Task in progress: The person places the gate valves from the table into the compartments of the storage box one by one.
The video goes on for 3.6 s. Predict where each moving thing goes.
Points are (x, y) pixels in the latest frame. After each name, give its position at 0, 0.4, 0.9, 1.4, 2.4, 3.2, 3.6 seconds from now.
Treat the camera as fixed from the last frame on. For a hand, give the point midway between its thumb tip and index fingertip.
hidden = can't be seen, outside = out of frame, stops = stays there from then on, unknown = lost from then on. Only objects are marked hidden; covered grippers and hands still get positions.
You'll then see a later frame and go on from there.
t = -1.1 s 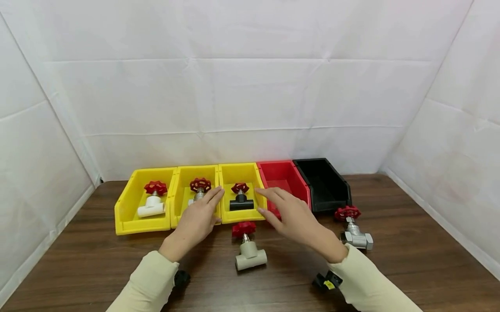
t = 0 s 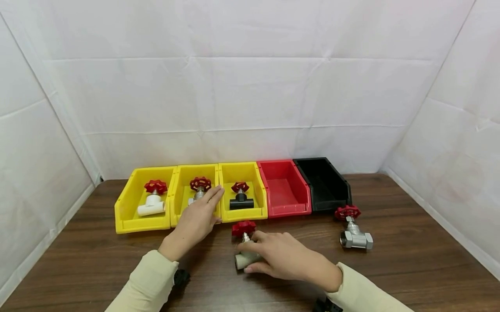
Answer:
gray plastic gate valve with red handwheel: (248, 246) (247, 245) (248, 245) (248, 245) (261, 218) (278, 183) (280, 173)
right hand: (242, 256) (244, 259) (244, 260) (244, 260) (256, 233) (273, 195) (274, 185)

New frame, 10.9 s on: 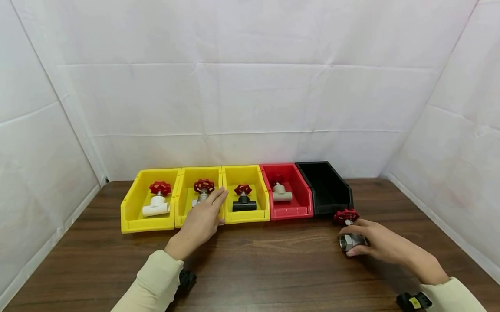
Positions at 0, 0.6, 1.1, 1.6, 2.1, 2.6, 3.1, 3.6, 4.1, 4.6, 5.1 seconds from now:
steel gate valve with red handwheel: (351, 229) (350, 229) (347, 229) (346, 226) (344, 223) (342, 213) (341, 203) (339, 196) (334, 191) (329, 186) (324, 185)
right hand: (341, 240) (340, 238) (337, 239) (336, 238) (335, 234) (334, 224) (333, 214) (330, 206) (326, 200) (322, 194) (316, 193)

